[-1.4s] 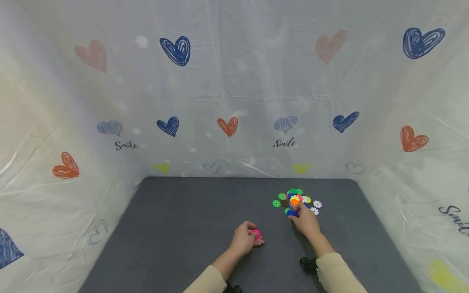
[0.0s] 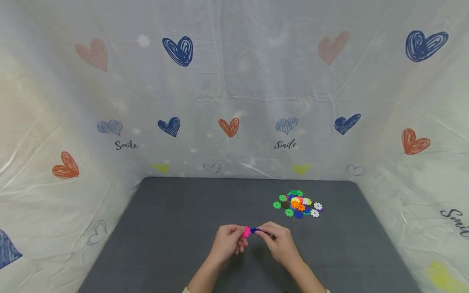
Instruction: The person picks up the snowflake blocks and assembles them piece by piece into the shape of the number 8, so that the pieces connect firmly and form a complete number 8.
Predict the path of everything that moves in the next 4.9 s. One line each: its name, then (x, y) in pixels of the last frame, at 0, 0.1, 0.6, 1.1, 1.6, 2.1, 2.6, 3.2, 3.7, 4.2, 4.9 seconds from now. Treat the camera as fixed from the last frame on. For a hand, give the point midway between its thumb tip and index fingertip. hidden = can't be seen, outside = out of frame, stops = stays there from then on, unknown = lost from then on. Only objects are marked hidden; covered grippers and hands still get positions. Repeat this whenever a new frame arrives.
pink snowflake block: (247, 232) (248, 232) (250, 234) (252, 232) (253, 235) (247, 233) (253, 236) (253, 235) (256, 238) (256, 241) (254, 237)
blue snowflake block: (254, 230) (254, 230) (257, 230) (258, 230) (259, 234) (270, 230) (260, 236) (261, 234) (261, 235) (261, 239) (264, 234)
left hand: (245, 232) (246, 232) (249, 235) (252, 233) (253, 235) (249, 233) (253, 236) (253, 235) (255, 239) (256, 242) (261, 236)
right hand: (253, 233) (254, 232) (256, 232) (256, 233) (260, 236) (268, 233) (261, 238) (261, 236) (261, 239) (260, 242) (264, 235)

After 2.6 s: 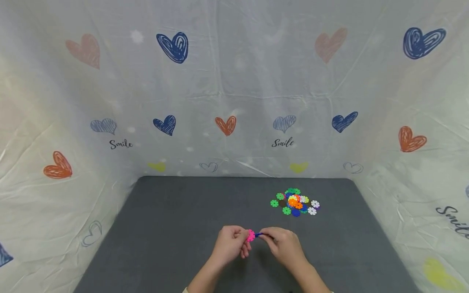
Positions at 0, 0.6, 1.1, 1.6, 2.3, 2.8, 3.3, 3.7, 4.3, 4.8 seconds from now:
blue snowflake block: (258, 235) (258, 234) (259, 235) (259, 238) (261, 234) (253, 228) (251, 227) (251, 226) (254, 229) (256, 231)
green snowflake block: (287, 210) (287, 210) (287, 210) (287, 210) (287, 210) (286, 210) (281, 213) (266, 225) (260, 229) (262, 231)
right hand: (258, 237) (258, 235) (258, 238) (258, 241) (262, 234) (285, 209) (279, 213) (265, 220) (257, 224) (258, 224)

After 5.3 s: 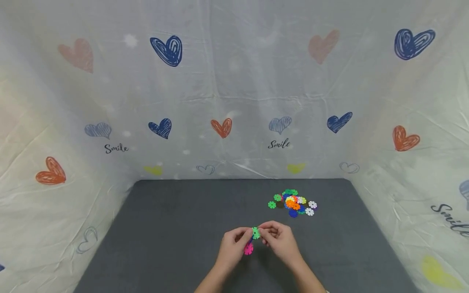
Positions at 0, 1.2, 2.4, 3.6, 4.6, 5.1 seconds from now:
pink snowflake block: (248, 248) (242, 247) (242, 250) (244, 252) (241, 250) (239, 252)
green snowflake block: (256, 233) (247, 232) (251, 234) (245, 235) stops
blue snowflake block: (293, 214) (280, 222) (257, 232) (250, 228) stops
orange snowflake block: (290, 203) (290, 203) (290, 203) (290, 204) (270, 218) (258, 227)
right hand: (257, 230) (279, 220) (254, 234) (286, 205) (268, 215) (255, 224)

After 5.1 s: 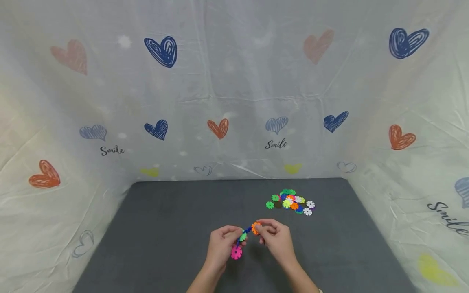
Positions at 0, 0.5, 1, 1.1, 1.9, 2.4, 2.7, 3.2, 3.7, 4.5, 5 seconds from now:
pink snowflake block: (237, 253) (239, 256) (233, 253) (233, 253) (235, 251) (235, 256) (237, 256) (245, 266) (245, 263) (231, 259) (243, 258)
blue snowflake block: (239, 244) (242, 247) (235, 244) (235, 244) (238, 242) (238, 248) (240, 248) (245, 256) (242, 254) (231, 250) (240, 250)
green snowflake block: (243, 237) (247, 240) (239, 238) (240, 238) (243, 236) (243, 241) (245, 240) (246, 246) (239, 244) (233, 241) (239, 241)
blue snowflake block: (248, 230) (250, 234) (244, 230) (244, 230) (248, 229) (248, 234) (249, 234) (250, 239) (242, 236) (236, 234) (239, 233)
orange snowflake block: (256, 228) (256, 231) (288, 220) stops
orange snowflake block: (295, 206) (295, 206) (295, 206) (295, 206) (256, 227) (253, 231) (255, 232) (255, 235) (243, 228) stops
white snowflake block: (308, 212) (308, 212) (308, 212) (308, 212) (308, 212) (308, 212) (308, 212) (308, 212) (308, 212) (307, 214) (271, 218)
right hand: (253, 225) (255, 224) (289, 210) (292, 205) (254, 224) (250, 228) (253, 228) (252, 229) (296, 208) (309, 215) (270, 220)

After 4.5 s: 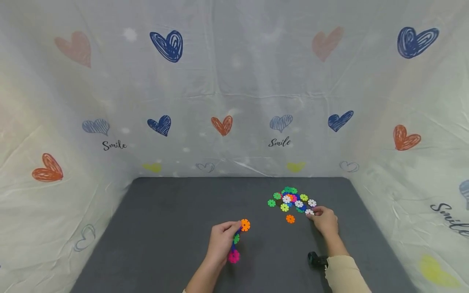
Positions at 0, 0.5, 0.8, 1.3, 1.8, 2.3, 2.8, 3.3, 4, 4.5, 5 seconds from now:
pink snowflake block: (234, 256) (245, 255) (243, 256) (243, 263) (247, 266) (248, 255) (248, 254) (243, 262) (247, 263) (247, 268) (259, 258)
blue snowflake block: (234, 247) (243, 247) (241, 247) (241, 253) (244, 257) (243, 249) (243, 246) (241, 252) (245, 252) (245, 257) (252, 251)
green snowflake block: (236, 238) (241, 238) (243, 238) (243, 244) (242, 248) (238, 241) (239, 238) (241, 242) (244, 244) stops
blue snowflake block: (239, 231) (242, 230) (245, 231) (245, 235) (241, 234) (238, 233) (240, 230) (243, 235) (247, 236) (247, 240) (244, 235)
orange snowflake block: (245, 225) (245, 222) (250, 224) (250, 228) (250, 232) (240, 224) (244, 223) (250, 229) (252, 228) (253, 232) (245, 227)
white snowflake block: (309, 212) (275, 216) (260, 221) (257, 226) (265, 222) (299, 216) stops
white snowflake block: (312, 203) (312, 203) (312, 203) (312, 203) (312, 203) (311, 202) (291, 207) (258, 226) (260, 225) (260, 230) (249, 221)
left hand: (241, 223) (241, 224) (245, 222) (248, 228) (247, 227) (239, 224) (241, 225) (245, 226) (250, 227) (252, 232) (242, 227)
right hand: (311, 214) (273, 218) (257, 224) (255, 229) (269, 221) (310, 204) (291, 210) (256, 225) (259, 226) (261, 231) unknown

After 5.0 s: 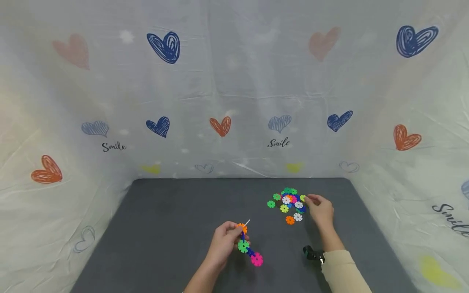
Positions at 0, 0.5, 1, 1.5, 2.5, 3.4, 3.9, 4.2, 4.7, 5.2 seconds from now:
pink snowflake block: (257, 260) (251, 262) (250, 263) (245, 263) (238, 266) (240, 268) (254, 270) (260, 276) (263, 264) (260, 263)
blue snowflake block: (251, 252) (246, 254) (244, 254) (240, 253) (236, 256) (238, 257) (249, 262) (254, 269) (254, 261) (252, 260)
green snowflake block: (243, 246) (240, 246) (239, 246) (238, 244) (236, 246) (239, 248) (245, 253) (248, 262) (246, 258) (243, 257)
blue snowflake block: (243, 237) (241, 237) (239, 237) (240, 236) (238, 238) (243, 242) (246, 245) (247, 252) (242, 250) (240, 249)
orange snowflake block: (243, 229) (243, 229) (242, 229) (243, 228) (244, 231) (246, 233) (249, 236) (248, 244) (238, 241) (236, 240)
white snowflake block: (247, 222) (249, 223) (248, 224) (250, 223) (251, 228) (254, 230) (255, 230) (253, 234) (241, 230) (238, 230)
brown snowflake block: (310, 203) (311, 204) (300, 205) (265, 221) (261, 225) (261, 229) (261, 226) (257, 229) (244, 224) (240, 224)
left hand: (241, 229) (241, 227) (240, 227) (242, 226) (243, 228) (246, 229) (248, 228) (252, 230) (241, 226) (238, 225)

